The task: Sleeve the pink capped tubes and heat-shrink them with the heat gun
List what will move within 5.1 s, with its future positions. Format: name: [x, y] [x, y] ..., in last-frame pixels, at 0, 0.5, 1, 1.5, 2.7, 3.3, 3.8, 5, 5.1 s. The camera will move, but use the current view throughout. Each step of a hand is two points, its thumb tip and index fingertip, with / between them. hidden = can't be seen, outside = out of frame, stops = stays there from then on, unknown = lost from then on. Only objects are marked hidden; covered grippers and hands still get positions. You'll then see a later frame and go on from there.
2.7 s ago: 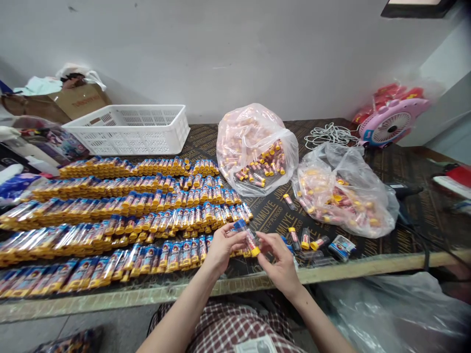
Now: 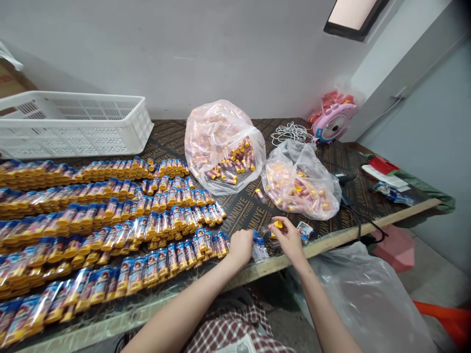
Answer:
pink capped tube with yellow base: [277, 225] [262, 221] [234, 232] [221, 240] [229, 254] [208, 242] hidden hidden hidden
blue printed shrink sleeve: hidden [236, 229] [212, 230] [216, 233] [229, 249] [211, 237] hidden hidden hidden
pink capped tube with yellow base: [261, 195] [261, 195] [261, 195] [261, 195] [261, 195] [261, 195] [256, 198] [279, 227] [279, 227]
left hand: [250, 240]/[251, 241] [239, 231]/[230, 223] [205, 220]/[206, 224] [207, 222]/[208, 227] [234, 246]/[229, 251] [215, 232]/[210, 239] [148, 210]/[137, 219] [255, 244]/[254, 244] [256, 241]/[254, 241]
right hand: [271, 225]/[272, 220] [269, 229]/[267, 223] [245, 245]/[242, 236] [237, 252]/[230, 243] [236, 267]/[235, 228] [229, 243]/[228, 212] [255, 200]/[255, 192] [280, 229]/[282, 225] [281, 230]/[283, 225]

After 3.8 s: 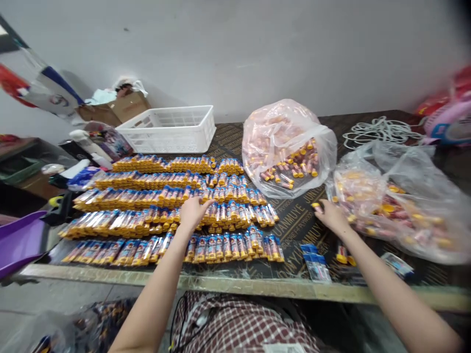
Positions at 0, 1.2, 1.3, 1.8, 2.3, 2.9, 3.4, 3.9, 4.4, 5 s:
pink capped tube with yellow base: [317, 208] [354, 249] [354, 248] [344, 242] [343, 241] [278, 239] [266, 246] [275, 260] [277, 260] [270, 250]
blue printed shrink sleeve: hidden hidden [317, 250] [316, 253] [300, 245] [254, 231] [258, 237] [273, 256] [275, 256] [270, 248]
left hand: [212, 200]/[203, 205] [313, 259]/[312, 259] [315, 256]/[312, 256] [310, 260]/[313, 263] [301, 249]/[292, 240] [247, 221]/[246, 226] [258, 230]/[255, 228] [280, 255]/[279, 255] [283, 256]/[280, 256] [276, 247]/[275, 249]
right hand: [314, 210]/[315, 201] [355, 251]/[357, 248] [356, 252]/[359, 249] [349, 249]/[351, 243] [350, 253]/[351, 244] [289, 255]/[284, 242] [281, 259]/[271, 245] [283, 278]/[275, 235] [284, 279]/[281, 234] [275, 266]/[276, 227]

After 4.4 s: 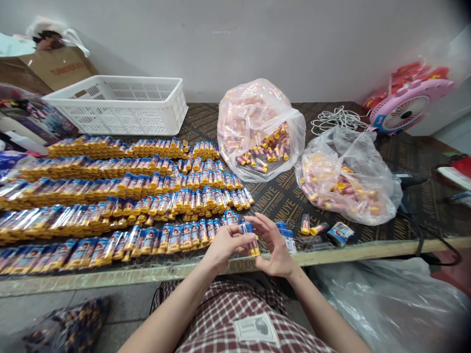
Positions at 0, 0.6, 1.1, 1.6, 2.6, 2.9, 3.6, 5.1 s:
pink capped tube with yellow base: [252, 241] [247, 233] [163, 192] hidden hidden hidden hidden hidden
blue printed shrink sleeve: [250, 237] [246, 230] [163, 190] hidden hidden hidden hidden hidden
pink capped tube with yellow base: hidden hidden hidden hidden [279, 207] [282, 220] [289, 211] [256, 237]
blue printed shrink sleeve: hidden hidden hidden hidden hidden hidden [262, 216] [255, 232]
left hand: [258, 236]/[255, 237] [251, 229]/[251, 230] [177, 187]/[167, 195] [213, 202]/[208, 207] [281, 234]/[280, 230] [278, 232]/[278, 232] [263, 219]/[253, 211] [259, 227]/[256, 232]
right hand: [259, 257]/[257, 216] [251, 246]/[251, 210] [258, 192]/[260, 180] [240, 162]/[252, 154] [281, 214]/[280, 201] [285, 221]/[282, 208] [293, 216]/[291, 210] [264, 249]/[260, 212]

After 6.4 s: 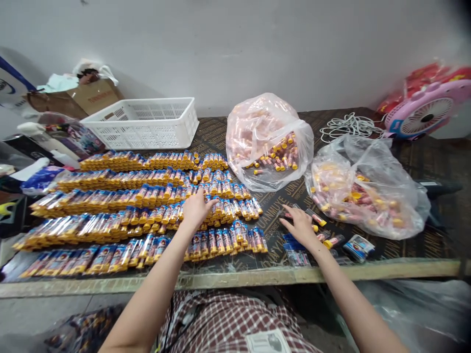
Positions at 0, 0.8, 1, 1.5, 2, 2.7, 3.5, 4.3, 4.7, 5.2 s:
pink capped tube with yellow base: [288, 214] [324, 235] [329, 236] [307, 227] [289, 226] [279, 246] [252, 202] hidden hidden hidden
blue printed shrink sleeve: hidden hidden hidden [275, 218] [265, 217] [276, 241] [249, 199] hidden hidden hidden
pink capped tube with yellow base: [302, 212] [302, 212] [302, 212] [302, 212] [302, 212] [302, 212] hidden [319, 222] [320, 230] [321, 230]
left hand: [216, 197]/[204, 193] [288, 245]/[288, 245] [289, 247]/[289, 246] [276, 218]/[268, 217] [260, 209]/[258, 216] [283, 237]/[279, 239] [257, 203]/[251, 200] [296, 246]/[293, 241] [290, 240]/[291, 243] [292, 243]/[293, 242]
right hand: [283, 217]/[282, 206] [318, 232]/[319, 223] [322, 233]/[325, 233] [312, 239]/[311, 227] [296, 242]/[292, 230] [284, 260]/[284, 222] [293, 215]/[298, 201] [312, 217]/[308, 207] [319, 229]/[321, 227] [318, 230]/[319, 225]

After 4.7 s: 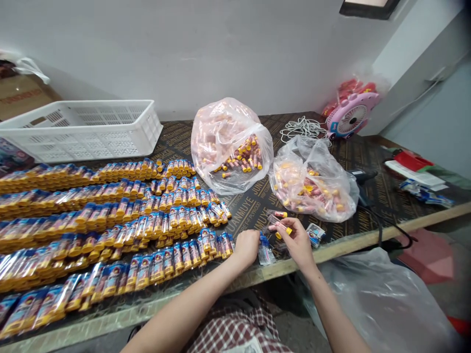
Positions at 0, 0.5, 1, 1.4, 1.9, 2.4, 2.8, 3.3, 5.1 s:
pink capped tube with yellow base: [280, 226] [281, 226] [252, 227] [219, 238] [210, 254] [215, 261] [214, 260] [151, 225] hidden
blue printed shrink sleeve: hidden [263, 235] [222, 230] [200, 232] [207, 248] [214, 257] [212, 255] [148, 223] hidden
left hand: [257, 239]/[259, 243] [258, 243]/[259, 242] [218, 228]/[216, 231] [188, 227]/[191, 232] [208, 242]/[212, 241] [218, 252]/[216, 256] [217, 250]/[211, 255] [165, 223]/[156, 222] [257, 245]/[258, 243]
right hand: [279, 226]/[281, 223] [277, 226]/[279, 222] [259, 238]/[257, 228] [229, 251]/[222, 240] [222, 261]/[218, 230] [224, 274]/[217, 234] [219, 273]/[218, 231] [217, 212]/[215, 202] [277, 220]/[279, 216]

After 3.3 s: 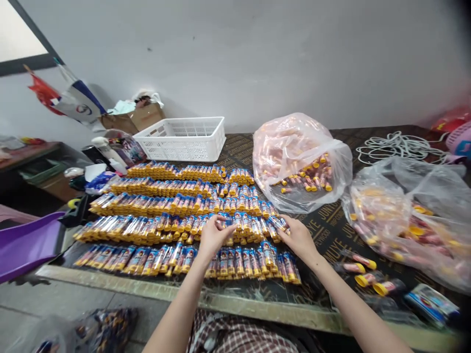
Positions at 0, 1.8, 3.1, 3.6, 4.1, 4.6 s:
pink capped tube with yellow base: [362, 261] [374, 265] [301, 257] [309, 274] stops
blue printed shrink sleeve: hidden hidden [287, 243] [305, 267] stops
left hand: [236, 226]/[226, 223] [328, 282]/[328, 280] [289, 237]/[282, 235] [316, 265]/[307, 269] [316, 267]/[304, 271] [315, 267]/[301, 272]
right hand: [280, 228]/[277, 217] [366, 260]/[367, 256] [313, 270]/[303, 258] [315, 293]/[308, 245] [314, 294]/[311, 246] [314, 293]/[312, 244]

